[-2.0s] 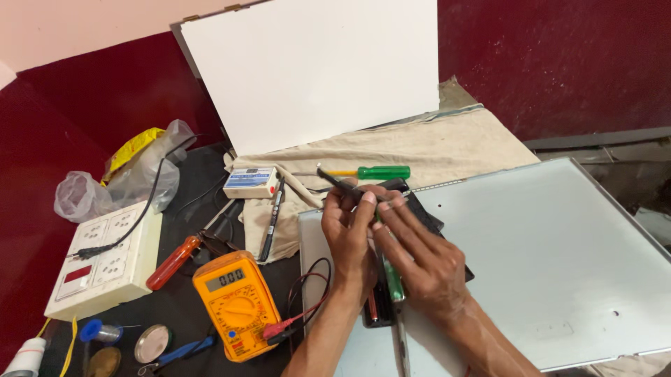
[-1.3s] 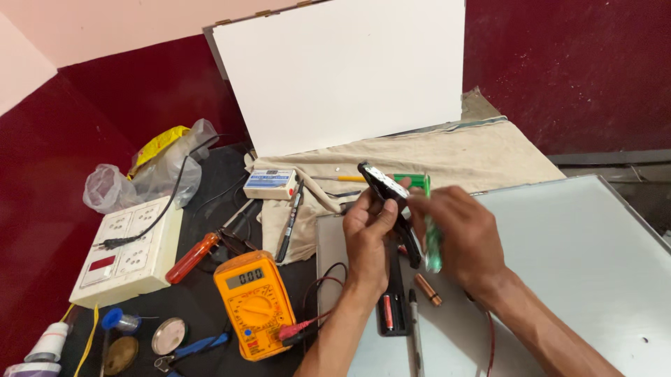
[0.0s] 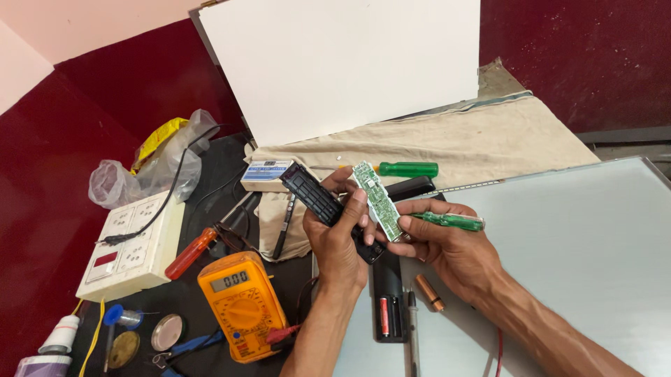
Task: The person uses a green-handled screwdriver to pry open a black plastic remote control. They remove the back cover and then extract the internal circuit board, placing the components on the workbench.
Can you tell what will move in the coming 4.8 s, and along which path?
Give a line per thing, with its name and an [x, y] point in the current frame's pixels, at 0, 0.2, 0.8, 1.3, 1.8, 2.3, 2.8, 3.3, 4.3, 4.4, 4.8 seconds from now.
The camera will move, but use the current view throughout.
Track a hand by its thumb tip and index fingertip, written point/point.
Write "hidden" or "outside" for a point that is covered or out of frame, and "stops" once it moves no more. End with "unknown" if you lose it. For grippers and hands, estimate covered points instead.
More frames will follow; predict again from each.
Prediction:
small green tester screwdriver: [447, 221] [447, 222] [439, 235] [434, 237] [429, 240] [421, 246] [416, 243] [424, 237] [487, 213] [491, 225] [505, 216]
black remote front shell: [328, 208] [330, 209] [328, 207] [321, 205] [319, 206] [317, 203] [317, 208] [331, 211] [347, 194] [357, 196] [388, 200]
green and white circuit board: [377, 201] [378, 202] [381, 212] [376, 215] [375, 218] [373, 223] [370, 221] [375, 196] [377, 227] [381, 231] [398, 245]
black remote back cover: [437, 198] [437, 198] [437, 198] [437, 198] [437, 198] [437, 198] [437, 198] [437, 198] [437, 198] [437, 198] [454, 240]
left hand: [362, 195]/[352, 174] [365, 194]/[354, 173] [377, 200]/[363, 178] [368, 195]/[359, 181] [363, 193]/[356, 186] [360, 198]/[356, 184] [355, 202]/[353, 182] [317, 187]/[350, 168] [383, 218]/[373, 179] [388, 222]/[376, 185] [410, 232]/[388, 198]
right hand: [410, 217]/[395, 211] [409, 217]/[395, 212] [393, 225]/[388, 222] [394, 231]/[385, 221] [394, 233]/[385, 225] [395, 237]/[385, 224] [404, 233]/[385, 222] [411, 219]/[406, 195] [505, 198]/[486, 175] [515, 213]/[489, 190] [443, 234]/[451, 212]

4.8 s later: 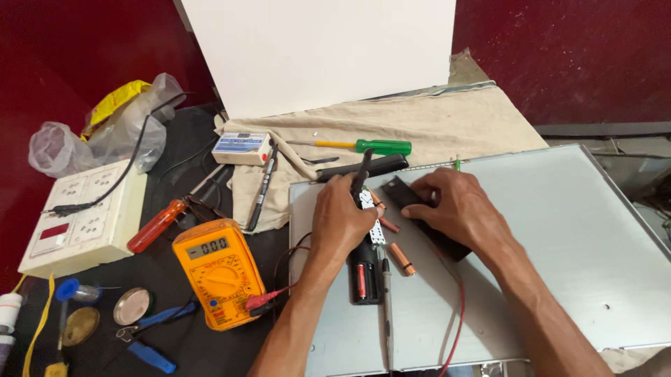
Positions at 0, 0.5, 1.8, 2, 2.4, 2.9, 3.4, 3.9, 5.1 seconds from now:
black remote front shell: [361, 178] [338, 174] [319, 176] [324, 178] [312, 176] [317, 178] [313, 177] [325, 180] [297, 183]
black remote back cover: [421, 215] [402, 203] [382, 213] [384, 214] [379, 213] [380, 215] [380, 215] [387, 220] [369, 215]
left hand: [380, 209]/[361, 176] [372, 178]/[364, 158] [363, 180]/[358, 165] [365, 181]/[360, 166] [356, 179]/[349, 164] [361, 184]/[354, 169] [358, 182]/[351, 169] [369, 188]/[364, 174] [341, 184]/[333, 173]
right hand: [410, 211]/[418, 191] [396, 189]/[389, 170] [380, 192]/[365, 183] [382, 196]/[367, 184] [386, 199]/[362, 184] [374, 205]/[364, 189] [380, 202]/[362, 188] [376, 200]/[369, 197] [468, 215]/[449, 207]

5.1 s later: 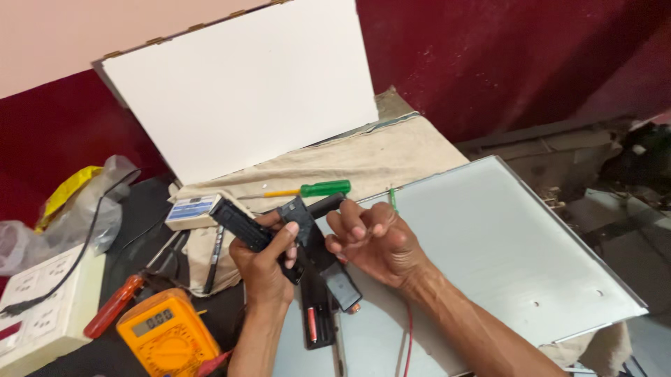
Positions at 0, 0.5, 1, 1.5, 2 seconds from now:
black remote front shell: [250, 234] [251, 233] [265, 226] [280, 220] [320, 265]
black remote back cover: [319, 252] [318, 253] [330, 253] [355, 238] [436, 254]
left hand: [293, 226]/[284, 217] [295, 226]/[287, 215] [305, 222]/[297, 214] [291, 200]/[306, 187] [314, 236]/[295, 219]
right hand: [397, 238]/[380, 234] [403, 217]/[384, 210] [398, 181]/[392, 176] [356, 229]/[352, 205] [434, 243]/[439, 219]

